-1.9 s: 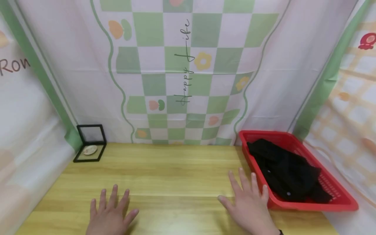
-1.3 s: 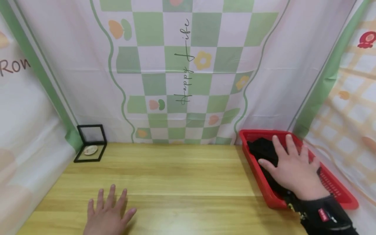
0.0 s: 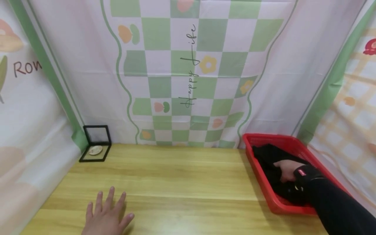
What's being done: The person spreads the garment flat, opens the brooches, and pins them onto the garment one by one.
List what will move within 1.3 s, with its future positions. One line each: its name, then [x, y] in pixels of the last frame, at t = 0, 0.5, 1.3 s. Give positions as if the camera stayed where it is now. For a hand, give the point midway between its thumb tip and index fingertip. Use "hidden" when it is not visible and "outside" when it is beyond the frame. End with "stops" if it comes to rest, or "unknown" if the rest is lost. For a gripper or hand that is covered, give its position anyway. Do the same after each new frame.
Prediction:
black button-up shirt: [283, 175] [285, 168] [282, 144]
right hand: [285, 173] [295, 157] [307, 115]

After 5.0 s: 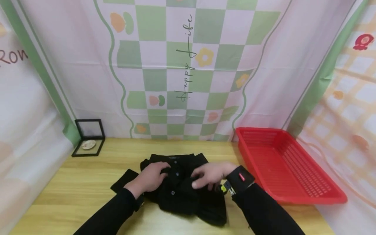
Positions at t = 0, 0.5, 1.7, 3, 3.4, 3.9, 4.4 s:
black button-up shirt: [177, 186] [179, 189] [178, 179] [175, 182] [173, 177] [177, 172] [181, 171]
left hand: [177, 171] [172, 178] [174, 191] [179, 147] [177, 138] [173, 149] [174, 133]
right hand: [198, 178] [188, 159] [200, 153] [189, 142] [193, 145] [210, 122] [218, 117]

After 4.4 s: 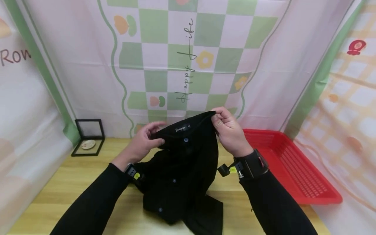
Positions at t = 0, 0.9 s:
left hand: [174, 133] [164, 142]
right hand: [217, 117] [221, 133]

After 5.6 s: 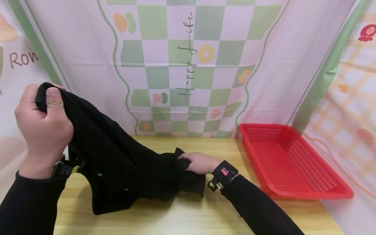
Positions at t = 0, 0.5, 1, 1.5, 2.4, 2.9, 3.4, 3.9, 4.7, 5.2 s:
black button-up shirt: hidden [124, 163] [150, 153] [158, 159] [155, 167] [157, 168] [159, 168] [162, 179] [167, 173] [169, 173]

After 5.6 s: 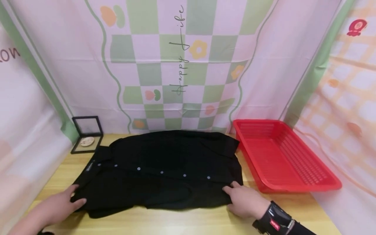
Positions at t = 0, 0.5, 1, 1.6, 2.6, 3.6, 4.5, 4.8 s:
right hand: [234, 199] [240, 189] [233, 178] [223, 187] [219, 181] [218, 183] stops

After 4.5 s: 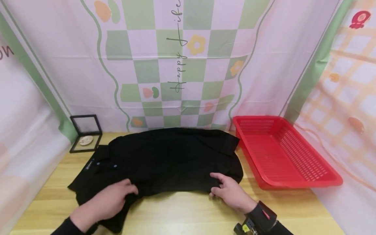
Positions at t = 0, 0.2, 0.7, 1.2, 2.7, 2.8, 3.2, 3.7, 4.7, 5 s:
black button-up shirt: [159, 164] [159, 165] [158, 163] [158, 166] [164, 168] [165, 168] [164, 170] [163, 172] [159, 172] [155, 174]
left hand: [140, 192] [145, 198] unknown
right hand: [218, 181] [218, 182] [218, 183] [217, 183] [214, 173] [207, 179] [178, 204] [214, 181] [249, 194] unknown

